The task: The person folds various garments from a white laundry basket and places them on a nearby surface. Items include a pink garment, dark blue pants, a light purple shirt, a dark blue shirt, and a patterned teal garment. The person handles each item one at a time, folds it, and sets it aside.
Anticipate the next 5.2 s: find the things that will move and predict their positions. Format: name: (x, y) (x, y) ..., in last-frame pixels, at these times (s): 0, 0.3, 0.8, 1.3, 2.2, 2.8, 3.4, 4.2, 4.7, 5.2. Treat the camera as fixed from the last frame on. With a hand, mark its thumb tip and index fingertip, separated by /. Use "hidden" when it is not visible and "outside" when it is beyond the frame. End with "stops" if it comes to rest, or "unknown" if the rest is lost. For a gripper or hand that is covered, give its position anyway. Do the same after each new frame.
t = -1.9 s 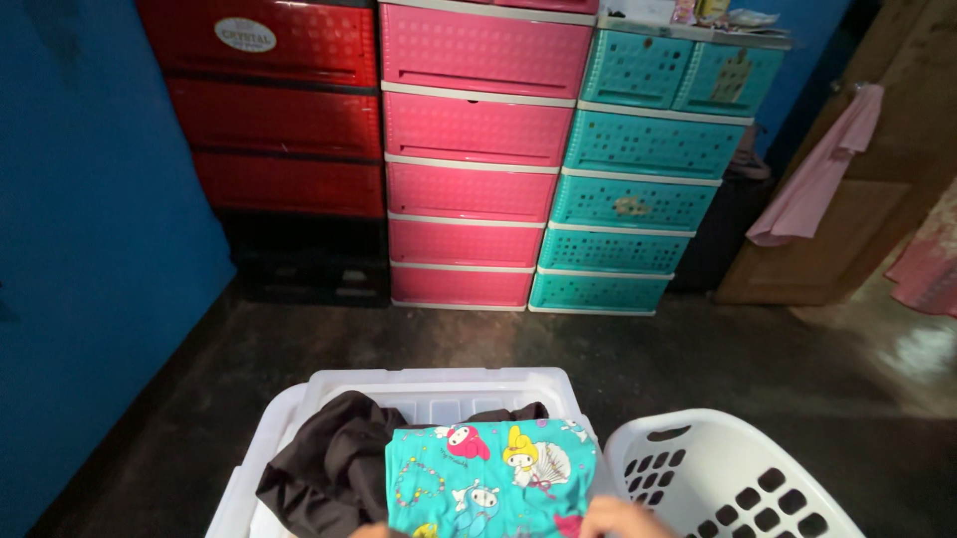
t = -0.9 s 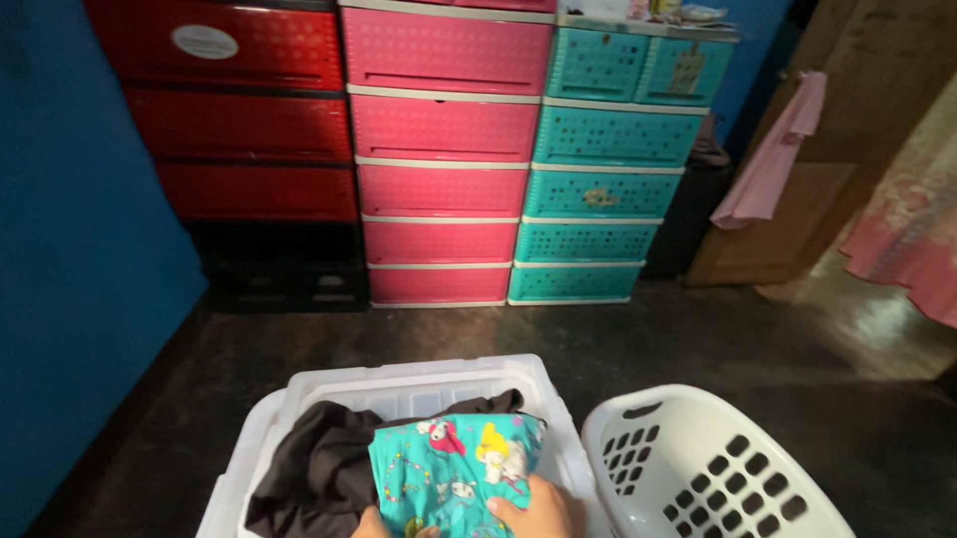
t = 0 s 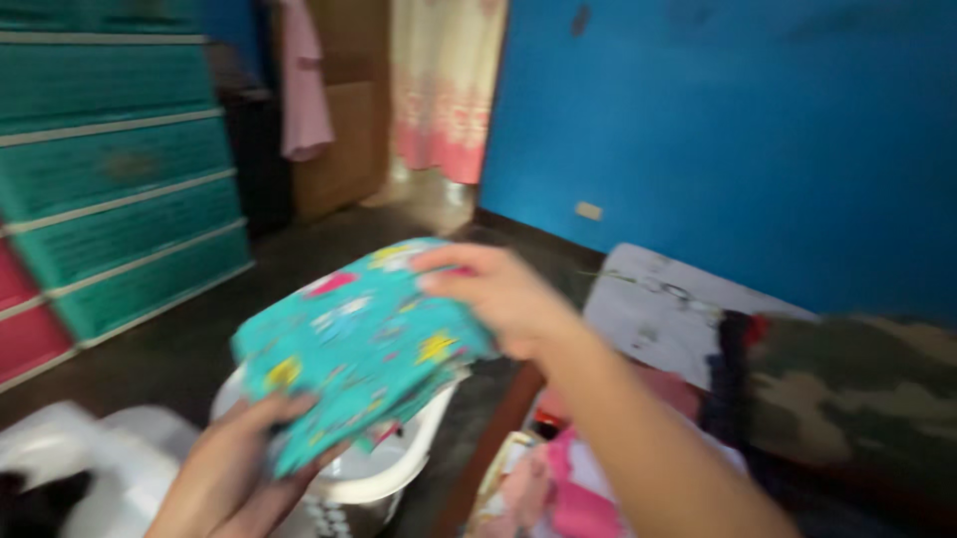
teal cartoon-print garment: (362, 347) (608, 321) (625, 380) (622, 388) hidden hidden hidden hidden hidden hidden
left hand: (305, 400)/(310, 368) (559, 320)/(559, 301) (574, 403)/(573, 368) (493, 331)/(492, 303) outside outside outside unknown
right hand: (424, 289)/(411, 274) (654, 291)/(635, 272) (677, 412)/(675, 413) (559, 312)/(554, 302) outside outside outside unknown

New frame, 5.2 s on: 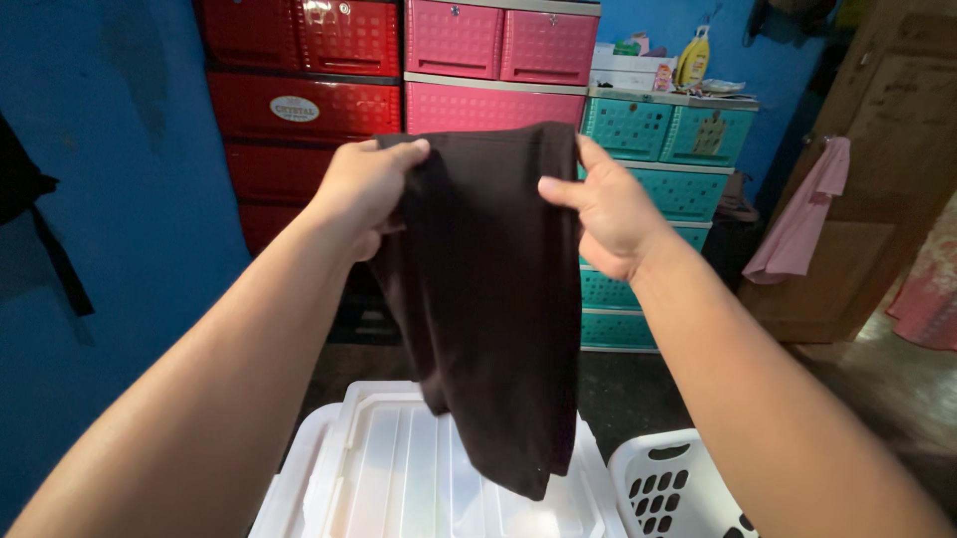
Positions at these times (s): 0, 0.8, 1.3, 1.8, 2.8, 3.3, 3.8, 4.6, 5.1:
dark brown pants: (486, 299) (486, 306) (494, 288) (489, 410) (482, 425) (491, 456) (494, 444) (490, 445) (494, 464)
left hand: (428, 155)/(428, 161) (464, 175)/(460, 141) (442, 154)/(432, 131) (466, 337)/(449, 297) (455, 498)/(468, 483) (448, 424)/(474, 433) (455, 412)/(458, 412) (447, 503)/(458, 438) (432, 443)/(442, 447)
right hand: (548, 179)/(539, 144) (580, 200)/(565, 162) (626, 170)/(620, 155) (516, 331)/(528, 306) (539, 490)/(518, 477) (530, 438)/(521, 441) (528, 422)/(530, 410) (542, 491)/(518, 437) (543, 433)/(535, 435)

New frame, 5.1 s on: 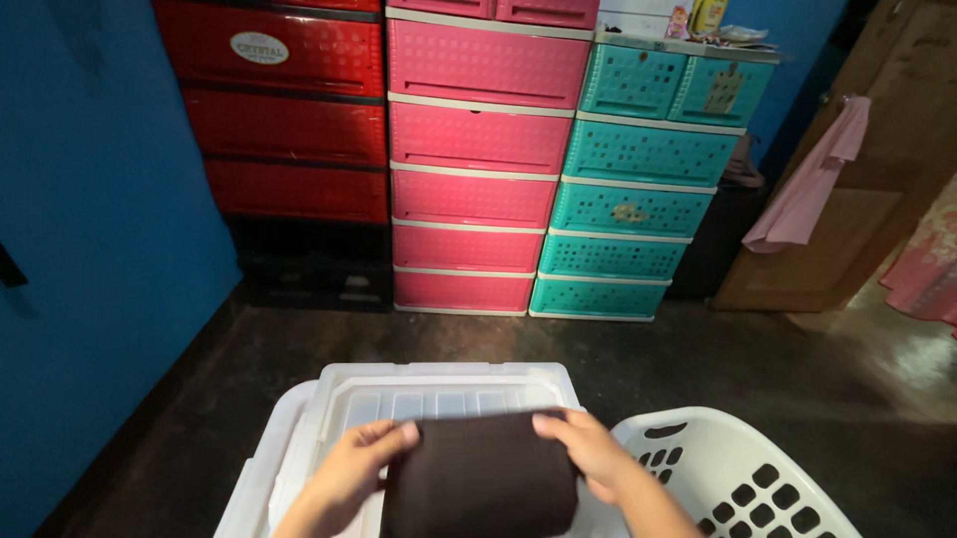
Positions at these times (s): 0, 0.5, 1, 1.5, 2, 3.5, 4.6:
dark brown pants: (480, 475) (475, 488) (477, 494) (713, 465) outside hidden hidden
left hand: (409, 454)/(421, 455) (410, 475)/(398, 436) (458, 479)/(401, 480) (686, 447)/(658, 426) outside (423, 355)/(377, 306) (389, 347)/(369, 321)
right hand: (536, 442)/(526, 441) (520, 448)/(544, 410) (501, 461)/(535, 459) (791, 441)/(826, 426) unknown

